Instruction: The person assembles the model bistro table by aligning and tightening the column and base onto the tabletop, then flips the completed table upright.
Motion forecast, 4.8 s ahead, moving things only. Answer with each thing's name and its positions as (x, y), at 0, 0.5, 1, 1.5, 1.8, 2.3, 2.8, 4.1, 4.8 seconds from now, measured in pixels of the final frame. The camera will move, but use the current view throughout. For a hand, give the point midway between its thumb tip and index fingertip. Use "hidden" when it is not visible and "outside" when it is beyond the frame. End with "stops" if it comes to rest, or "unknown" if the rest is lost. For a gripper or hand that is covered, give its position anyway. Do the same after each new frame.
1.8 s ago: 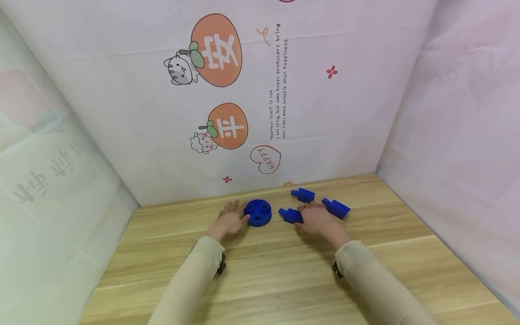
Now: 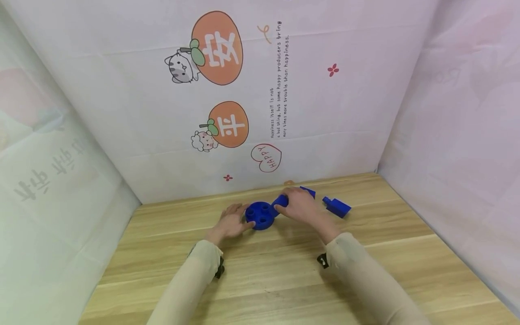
blue leg with threaded tip: (279, 204) (270, 205) (264, 206) (263, 209) stops
right hand: (283, 202) (272, 204) (267, 203) (268, 209) (265, 210) (264, 212) (261, 211) (266, 206) (268, 211)

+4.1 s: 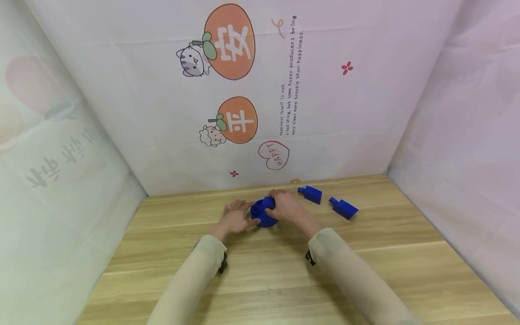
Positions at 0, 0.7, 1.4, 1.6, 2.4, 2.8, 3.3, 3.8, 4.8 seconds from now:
blue leg with threaded tip: (267, 208) (269, 209) (269, 211) (268, 211) (264, 212) (259, 211) (256, 211) (253, 209) (247, 206)
left hand: (262, 210) (262, 211) (262, 211) (262, 211) (259, 209) (256, 207) (256, 209) (260, 207) (253, 205)
right hand: (272, 204) (275, 209) (272, 212) (271, 212) (290, 204) (298, 203) (306, 201) (313, 199) (332, 198)

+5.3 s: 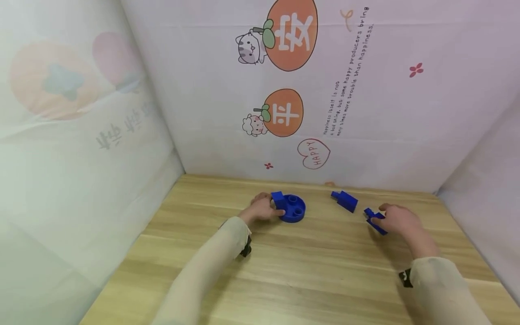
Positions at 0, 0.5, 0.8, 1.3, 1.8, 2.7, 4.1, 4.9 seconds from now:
blue leg with threaded tip: (377, 222) (377, 219) (377, 219) (375, 213) (369, 207) (342, 205) (308, 203) (304, 202)
right hand: (383, 215) (387, 226) (391, 229) (382, 212) (372, 207) (348, 204) (311, 203) (310, 204)

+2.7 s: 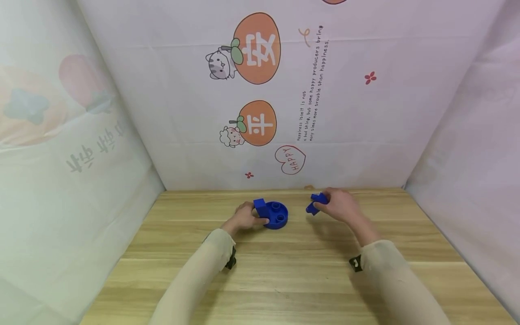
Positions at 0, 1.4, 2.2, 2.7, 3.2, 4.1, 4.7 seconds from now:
blue leg with threaded tip: (317, 205) (285, 205) (282, 205) (283, 207) (280, 210) stops
right hand: (324, 204) (290, 206) (289, 207) (290, 206) (284, 210) (283, 210) (280, 204)

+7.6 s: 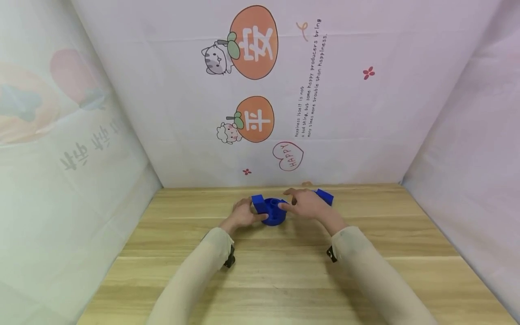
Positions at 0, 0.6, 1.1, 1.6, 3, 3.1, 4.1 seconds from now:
blue leg with threaded tip: (260, 204) (261, 204) (262, 202) (263, 200) (267, 193) (266, 193) (271, 194)
blue leg with threaded tip: (280, 208) (282, 210) (278, 212) (273, 212) (266, 210) (267, 210) (263, 207)
right hand: (287, 199) (304, 193) (313, 194) (316, 195) (326, 194) (326, 195) (332, 195)

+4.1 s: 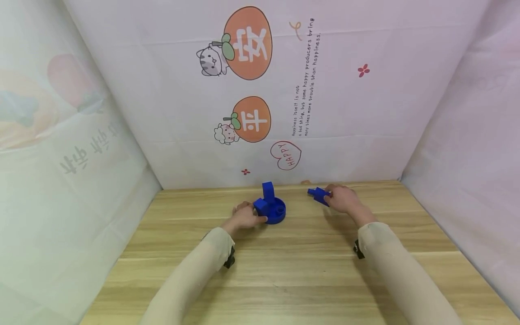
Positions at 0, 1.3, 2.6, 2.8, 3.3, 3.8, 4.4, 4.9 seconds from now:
blue leg with threaded tip: (321, 196) (321, 196) (312, 192) (308, 192) (299, 194) (291, 198) (281, 202) (278, 205)
right hand: (330, 194) (332, 202) (320, 191) (316, 191) (304, 191) (297, 196) (288, 201) (283, 203)

